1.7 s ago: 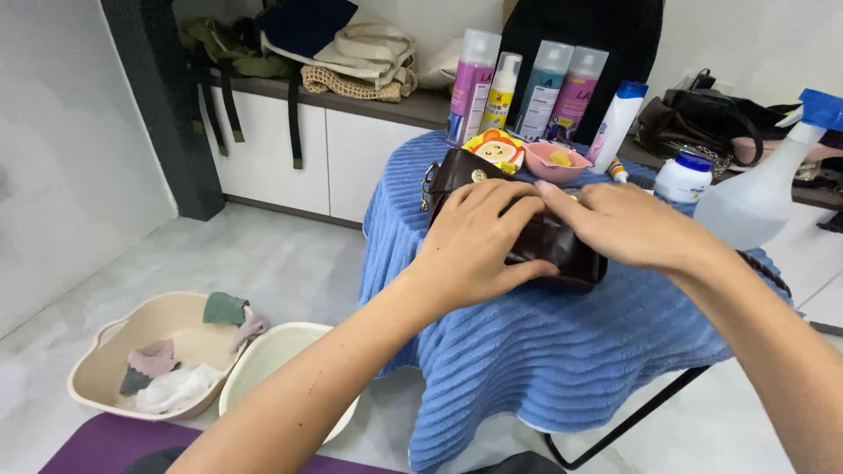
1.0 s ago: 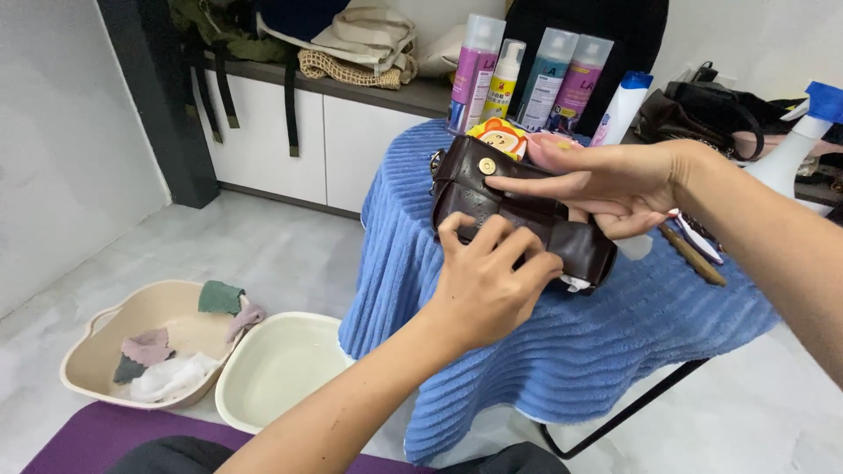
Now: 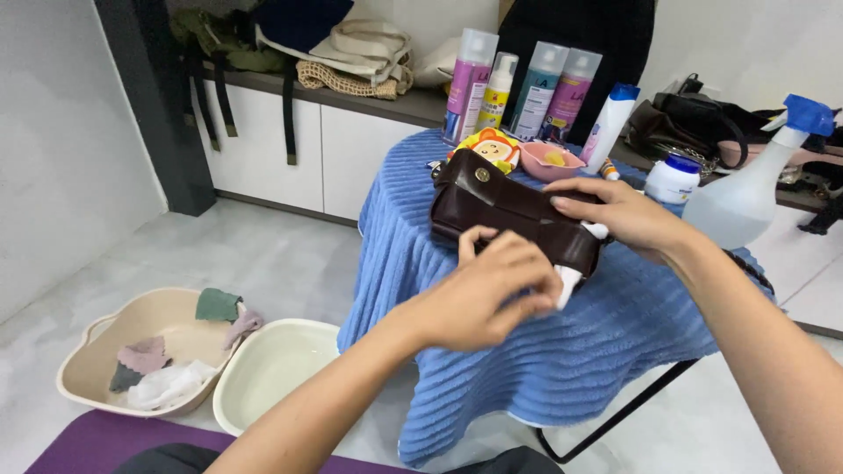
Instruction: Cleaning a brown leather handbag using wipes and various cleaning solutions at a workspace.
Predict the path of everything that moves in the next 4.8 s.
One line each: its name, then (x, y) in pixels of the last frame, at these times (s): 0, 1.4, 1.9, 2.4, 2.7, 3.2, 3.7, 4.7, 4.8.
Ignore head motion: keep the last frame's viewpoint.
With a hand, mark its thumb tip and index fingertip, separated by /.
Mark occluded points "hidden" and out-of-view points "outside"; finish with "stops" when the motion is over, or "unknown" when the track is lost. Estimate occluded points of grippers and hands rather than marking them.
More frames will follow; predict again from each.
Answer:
white wet wipe: (568, 282) (584, 250) (593, 251) (563, 253) (562, 211) (560, 237) (585, 297) (523, 256) (519, 208)
left hand: (553, 302)/(544, 301) (615, 321)/(616, 284) (563, 299)/(596, 253) (546, 250)/(550, 254) (553, 228)/(540, 234) (534, 234)/(565, 221) (557, 298)/(572, 299) (537, 218)/(542, 207) (526, 165)/(529, 171)
right hand: (550, 203)/(540, 186) (584, 189)/(565, 190) (578, 192)/(561, 188) (577, 192)/(558, 188) (575, 193)/(558, 191) (580, 190)/(561, 188) (578, 192)/(560, 189) (651, 183)/(622, 189) (585, 216)/(595, 176)

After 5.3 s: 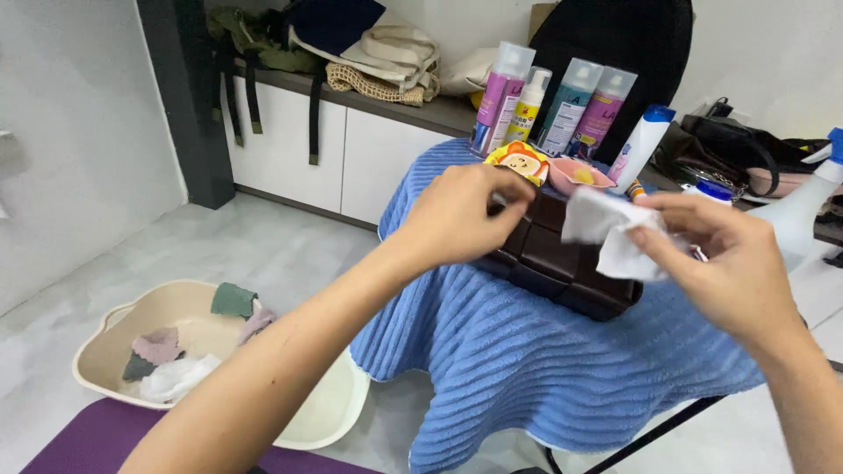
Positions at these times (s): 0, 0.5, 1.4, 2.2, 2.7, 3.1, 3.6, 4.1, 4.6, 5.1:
white wet wipe: (614, 234) (588, 244) (590, 266) (531, 201) (537, 203) (547, 187) (537, 198) (522, 206) (513, 204) (511, 200)
left hand: (520, 206)/(533, 201) (505, 251)/(522, 248) (501, 270)/(486, 234) (487, 257)/(487, 190) (493, 259)/(483, 197) (490, 265)/(481, 201) (490, 264)/(479, 201) (496, 263)/(480, 203) (501, 260)/(486, 204) (501, 259)/(483, 196)
right hand: (634, 236)/(633, 205) (567, 316)/(563, 267) (568, 318)/(554, 305) (532, 193)/(533, 212) (522, 160)/(504, 167) (527, 200)/(519, 150) (525, 207)/(524, 183) (521, 201)/(512, 204) (546, 154)/(517, 160) (539, 154)/(495, 163)

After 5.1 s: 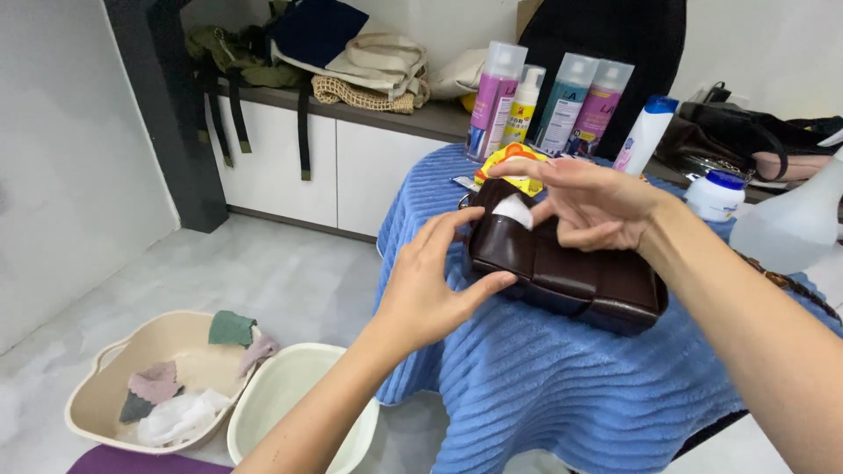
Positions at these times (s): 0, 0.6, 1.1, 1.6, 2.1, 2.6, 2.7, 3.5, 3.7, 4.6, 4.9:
brown leather handbag: (565, 259) (546, 258) (551, 256) (558, 250) (557, 254) (552, 249) (551, 249) (550, 246) (551, 251) (543, 248) (541, 246)
white wet wipe: (512, 212) (488, 275) (518, 275) (516, 271) (501, 274) (488, 276) (462, 281) (493, 237) (462, 250) (482, 236) (484, 234)
left hand: (507, 278)/(482, 211) (501, 285)/(463, 252) (506, 275)/(518, 270) (521, 283)/(509, 294) (523, 272)/(520, 259) (455, 286)/(456, 292) (438, 293)/(440, 297) (470, 244)/(515, 217) (459, 272)/(497, 262) (506, 288)/(490, 262) (502, 289)/(486, 263)
right hand: (539, 162)/(492, 173) (508, 155)/(430, 172) (459, 184)/(439, 206) (590, 195)/(606, 157) (594, 229)/(614, 193) (592, 232)/(609, 201) (590, 231)/(608, 199) (607, 228)/(630, 196) (596, 263)/(602, 233) (556, 281)/(524, 265) (538, 276)/(524, 255)

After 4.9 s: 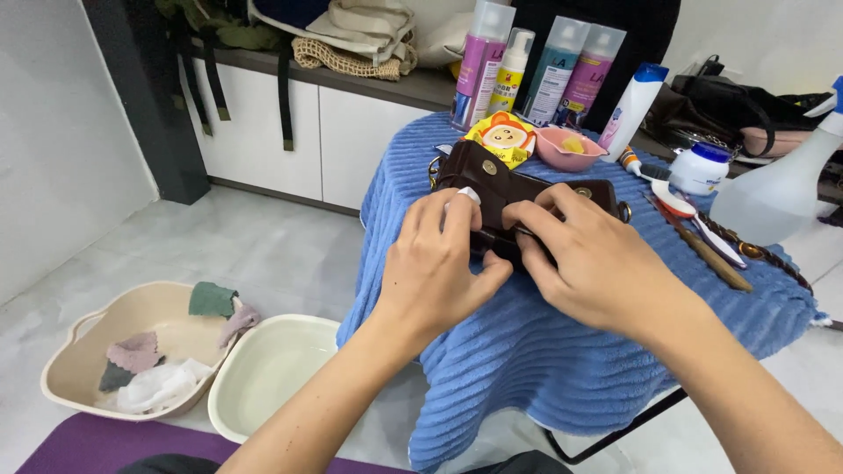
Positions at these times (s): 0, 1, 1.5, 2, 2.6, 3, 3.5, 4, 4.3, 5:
white wet wipe: (468, 196) (467, 199) (470, 200) (471, 200) (470, 200) (470, 201) (470, 201) (470, 201) (470, 203) (462, 213)
left hand: (485, 254)/(468, 227) (484, 255)/(468, 227) (487, 258)/(469, 231) (487, 255)/(470, 236) (485, 254)/(470, 237) (484, 254)/(468, 237) (486, 257)/(467, 232) (485, 260)/(466, 234) (488, 258)/(467, 236) (492, 255)/(495, 222)
right hand: (522, 242)/(509, 221) (517, 242)/(503, 234) (516, 236)/(507, 241) (513, 231)/(501, 236) (523, 222)/(508, 226) (517, 242)/(503, 230) (515, 244)/(509, 239) (516, 245)/(508, 241) (515, 240)/(507, 234) (569, 196)/(557, 200)

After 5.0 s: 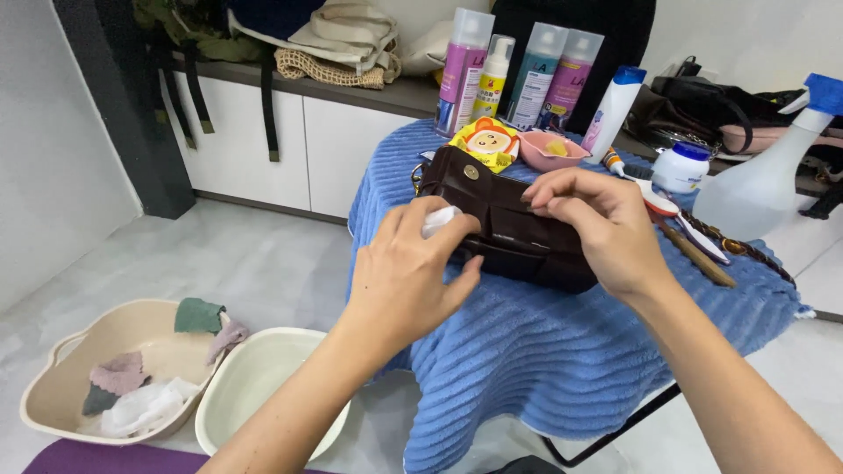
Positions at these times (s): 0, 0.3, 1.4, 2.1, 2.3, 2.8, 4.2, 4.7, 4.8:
brown leather handbag: (511, 221) (511, 219) (517, 220) (507, 211) (507, 211) (512, 219) (568, 198) (561, 195) (559, 193)
white wet wipe: (440, 219) (435, 213) (605, 199) (539, 221) (521, 226) (659, 215) (544, 165) (606, 172) (642, 174)
left hand: (472, 260)/(473, 227) (467, 257)/(466, 219) (475, 258)/(452, 191) (460, 260)/(456, 213) (458, 259)/(455, 215) (451, 277)/(454, 214) (531, 219)/(513, 188) (535, 211)/(519, 177) (533, 209)/(518, 173)
right hand: (546, 198)/(534, 202) (533, 218)/(536, 232) (614, 204)/(623, 211) (480, 257)/(496, 226) (481, 248)/(500, 229) (635, 217)/(687, 192) (520, 206)/(503, 162) (580, 220)/(570, 180) (631, 209)/(624, 174)

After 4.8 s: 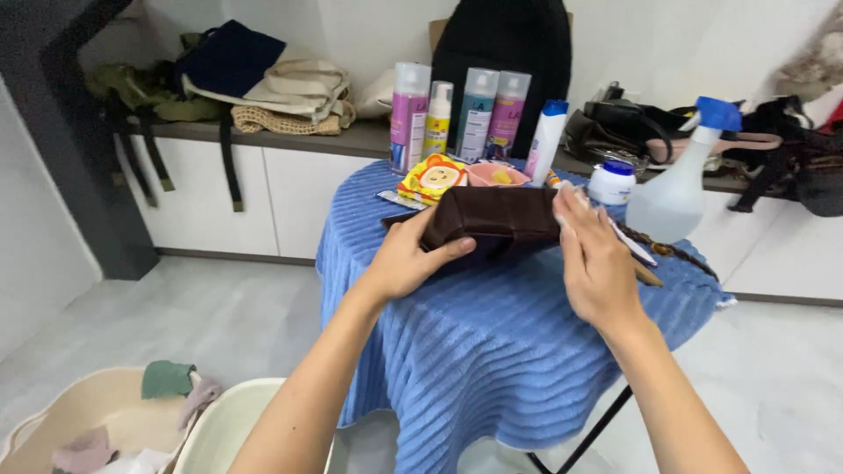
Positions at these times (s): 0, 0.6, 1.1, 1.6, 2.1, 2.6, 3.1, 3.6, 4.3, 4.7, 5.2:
brown leather handbag: (498, 222) (495, 217) (490, 220) (487, 226) (501, 220) (497, 214) (504, 221) (491, 217) (480, 212) (476, 205) (471, 200)
white wet wipe: (569, 198) (527, 209) (517, 221) (535, 226) (550, 171) (542, 211) (542, 235) (523, 212) (514, 219) (510, 201) hidden
left hand: (477, 238)/(465, 207) (479, 238)/(465, 206) (477, 238)/(466, 208) (481, 256)/(472, 224) (481, 244)/(468, 221) (470, 242)/(443, 170) (492, 252)/(497, 189) (515, 213)/(487, 182) (479, 241)/(473, 176) (467, 245)/(465, 178) (466, 241)/(464, 171)
right hand: (564, 228)/(555, 199) (523, 231)/(518, 202) (486, 263)/(496, 150) (499, 258)/(466, 185) (575, 174)/(577, 154) (539, 223)/(539, 218) (566, 255)/(556, 248) (518, 225)/(515, 215) (493, 235)/(507, 208) (472, 249)/(506, 192) (449, 248)/(475, 212)

